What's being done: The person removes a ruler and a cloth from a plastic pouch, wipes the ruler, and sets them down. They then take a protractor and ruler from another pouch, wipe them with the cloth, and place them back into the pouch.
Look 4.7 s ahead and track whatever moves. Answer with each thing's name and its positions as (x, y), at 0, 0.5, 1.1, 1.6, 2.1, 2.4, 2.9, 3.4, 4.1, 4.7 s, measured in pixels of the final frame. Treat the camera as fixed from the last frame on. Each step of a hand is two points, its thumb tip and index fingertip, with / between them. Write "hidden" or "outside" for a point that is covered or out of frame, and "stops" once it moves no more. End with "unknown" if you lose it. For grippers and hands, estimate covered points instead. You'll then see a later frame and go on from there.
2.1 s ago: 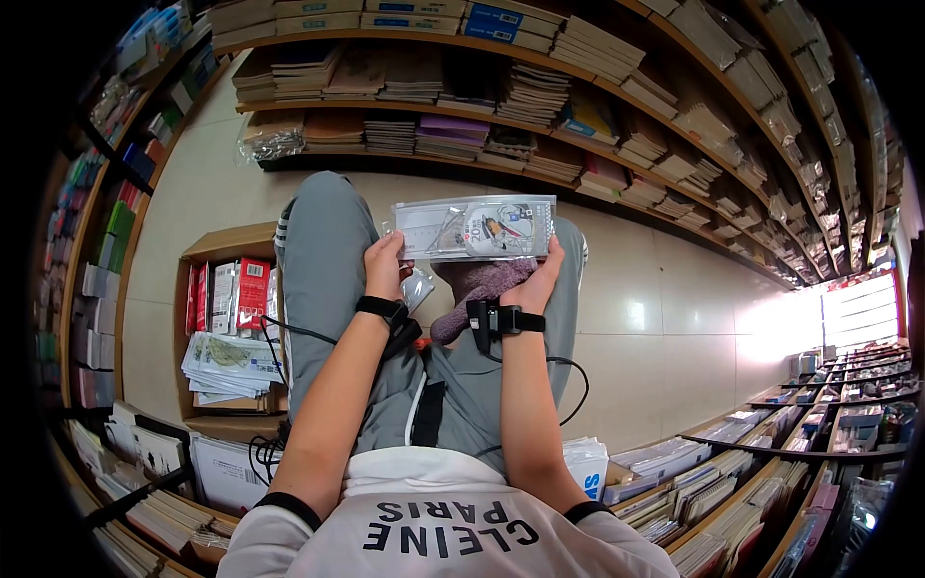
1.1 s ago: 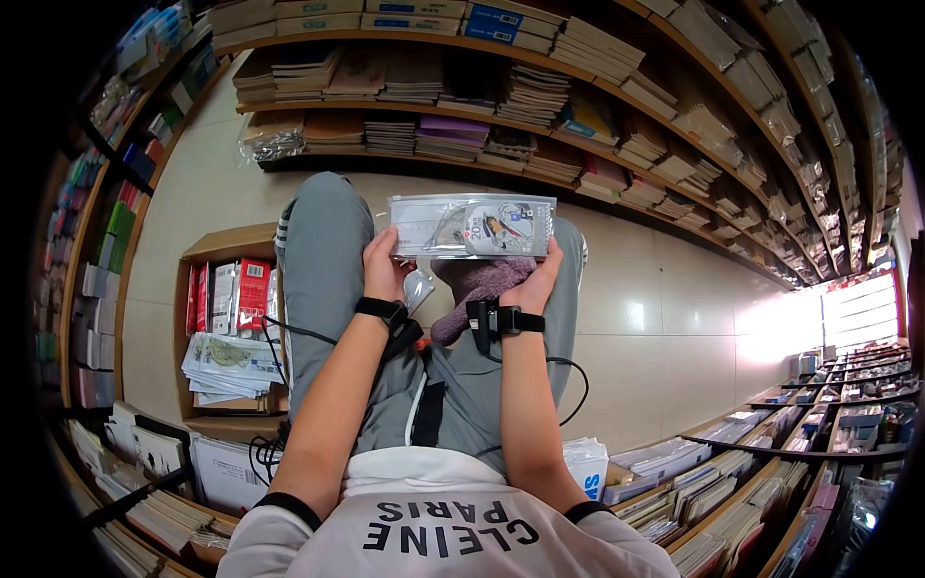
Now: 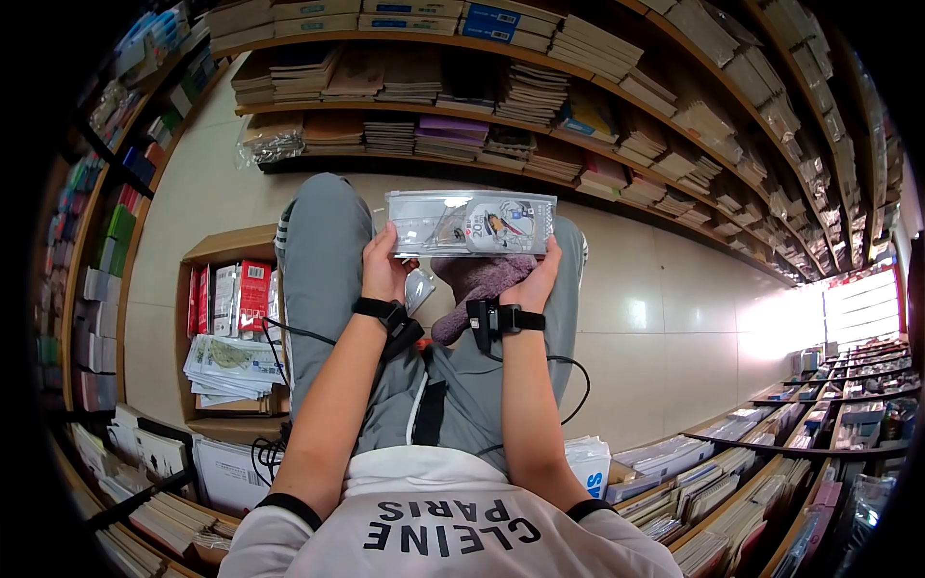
clear ruler-set pouch with cartoon print: (471, 224) (472, 224) (449, 218) (446, 221) (467, 223) stops
right hand: (554, 237)/(537, 223) (556, 238)/(539, 222) (528, 237)/(518, 232) (525, 241)/(518, 239) (525, 239)/(522, 232) (510, 237)/(510, 229) stops

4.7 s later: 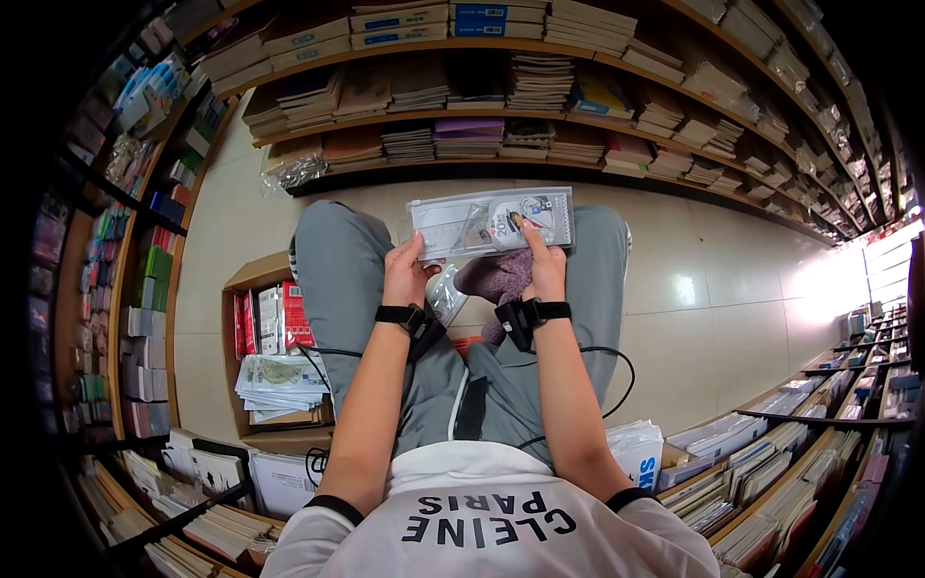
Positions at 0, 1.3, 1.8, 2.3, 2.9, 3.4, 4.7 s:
clear ruler-set pouch with cartoon print: (490, 221) (500, 223) (507, 222) (503, 224) (487, 230) (476, 226) (454, 266)
purple cloth: (497, 276) (506, 277) (514, 274) (510, 276) (508, 278) (496, 271) (508, 232)
left hand: (415, 231)/(434, 235) (426, 237)/(440, 241) (439, 241)/(448, 248) (440, 245)/(449, 250) (423, 246)/(431, 251) (415, 244)/(422, 248) (439, 268)/(430, 245)
right hand: (527, 225)/(524, 217) (536, 223)/(550, 212) (546, 221)/(576, 209) (544, 223)/(578, 208) (547, 225)/(561, 219) (522, 223)/(542, 211) (527, 216)/(529, 212)

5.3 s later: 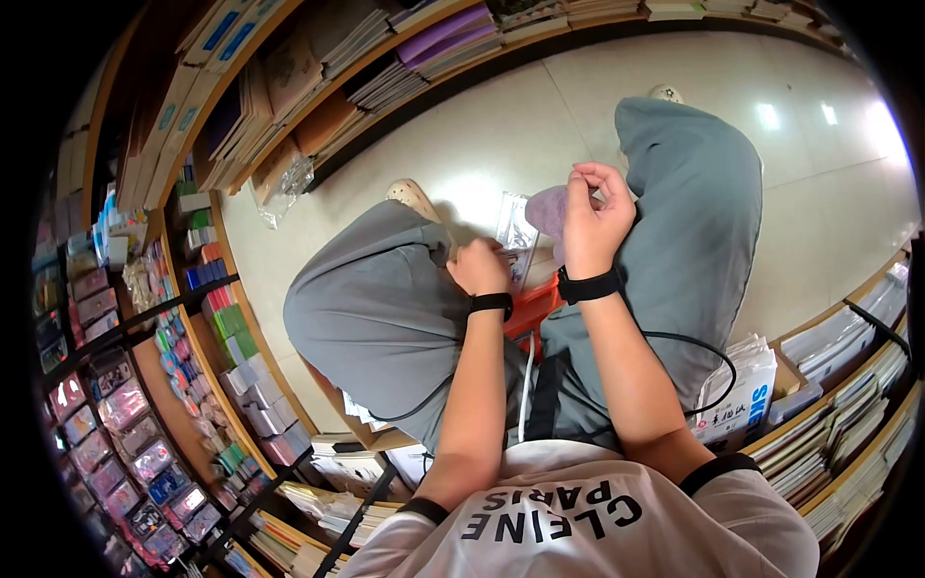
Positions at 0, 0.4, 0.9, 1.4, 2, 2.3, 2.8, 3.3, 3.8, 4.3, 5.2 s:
purple cloth: (548, 212) (551, 211) (552, 211) (484, 229) (374, 168) (404, 180) (404, 178) (409, 177) (411, 179) (382, 169) (342, 172)
left hand: (492, 255)/(494, 248) (506, 261)/(506, 263) (490, 232)/(487, 218) (476, 235)/(472, 214) (371, 189)/(363, 171) (383, 191)/(383, 173) (388, 194)/(388, 173) (394, 193)/(395, 175) (396, 193)/(397, 176) (356, 186)/(351, 174) (337, 186)/(328, 174)
right hand: (579, 177)/(579, 170) (580, 177)/(580, 170) (580, 179)/(580, 171) (511, 224)/(488, 219) outside outside outside outside outside outside (377, 4)/outside

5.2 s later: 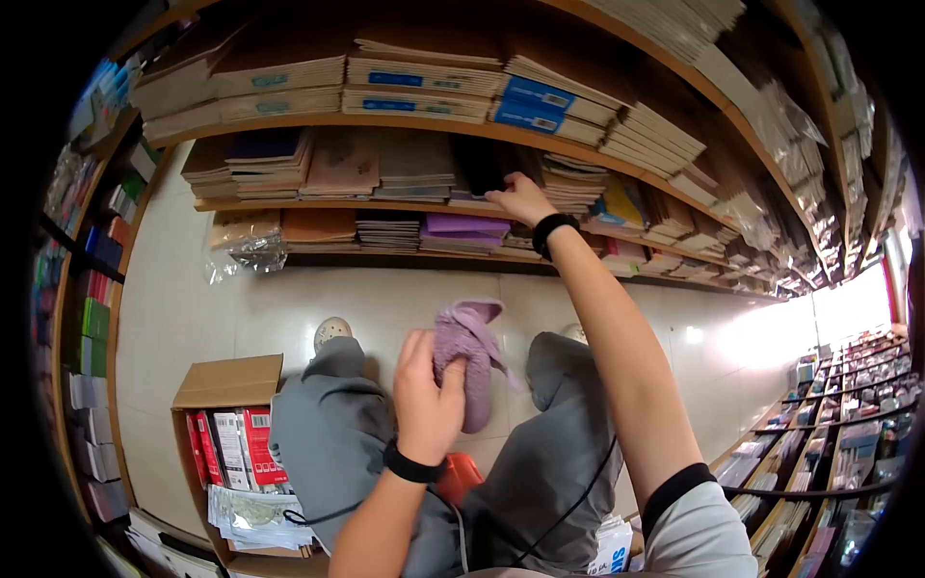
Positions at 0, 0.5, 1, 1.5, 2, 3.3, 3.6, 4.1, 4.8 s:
purple cloth: (468, 351) (429, 298) (400, 301) (434, 327) (450, 350) (472, 349) (475, 349) (547, 348) hidden
white pouch with yellow protractor and rulers: (256, 512) (256, 512) (256, 512) (256, 512) (256, 512) (264, 505) (247, 504) (460, 497) (527, 362)
left hand: (456, 358)/(448, 342) (442, 325)/(432, 299) (403, 317)/(393, 304) (417, 361)/(411, 337) (241, 506)/(233, 505) (270, 505)/(262, 512) (241, 513)/(240, 511) (398, 505)/(387, 463) (512, 356)/(513, 346)
right hand: (489, 193)/(509, 179) (463, 174)/(492, 153) (445, 216)/(443, 216) (463, 335)/(458, 314) (458, 328)/(459, 322) (478, 314)/(473, 307) (486, 311)/(480, 306) (559, 340)/(559, 313) (567, 314)/(529, 310)

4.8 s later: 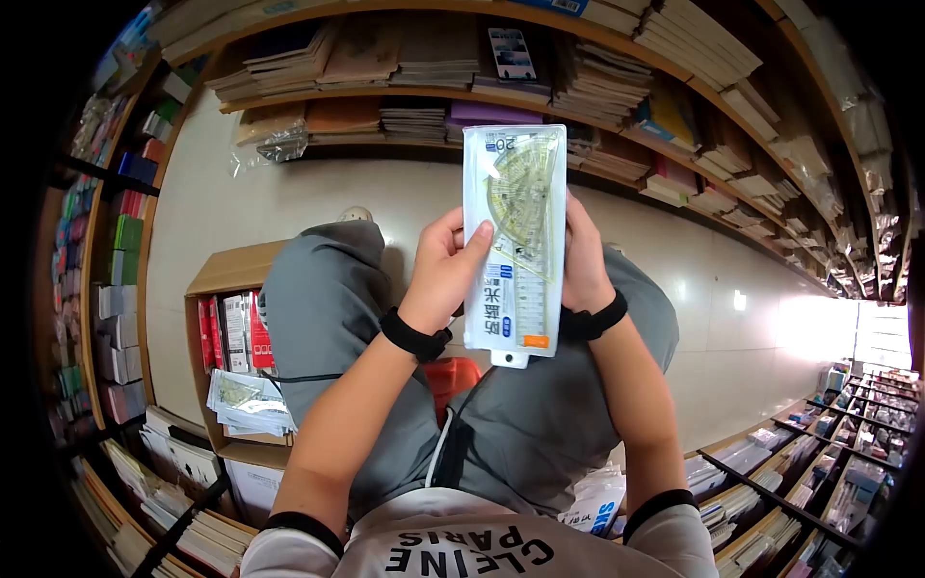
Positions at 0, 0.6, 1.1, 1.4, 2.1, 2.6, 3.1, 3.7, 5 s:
white pouch with yellow protractor and rulers: (513, 240) (573, 204) (561, 184) (545, 182) (530, 182) stops
left hand: (490, 225)/(498, 218) (499, 240)/(494, 227) (449, 204)/(459, 192) (420, 195)/(435, 183) (408, 191)/(428, 186) (413, 189)/(450, 201) stops
right hand: (564, 186)/(521, 178) (629, 182)/(602, 164) (657, 187)/(641, 161) (671, 188)/(643, 160) (661, 188)/(624, 160) (665, 189)/(627, 160) (658, 191)/(623, 162) (650, 189)/(620, 163) (598, 210)/(592, 183)

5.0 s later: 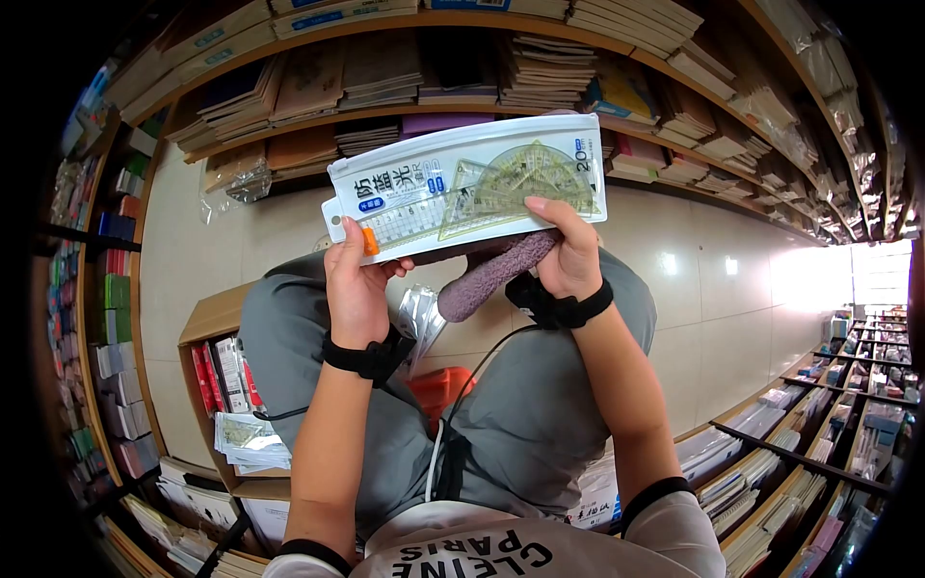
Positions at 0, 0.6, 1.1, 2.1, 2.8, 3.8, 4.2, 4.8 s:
white pouch with yellow protractor and rulers: (470, 185) (477, 184) (480, 183) (497, 189) stops
right hand: (538, 201)/(530, 175) (528, 202)/(534, 164) (542, 192)/(535, 170) (557, 174)/(547, 158) (559, 172)/(550, 158) (560, 172)/(548, 157) (559, 172)/(549, 157) (535, 180)/(528, 164)

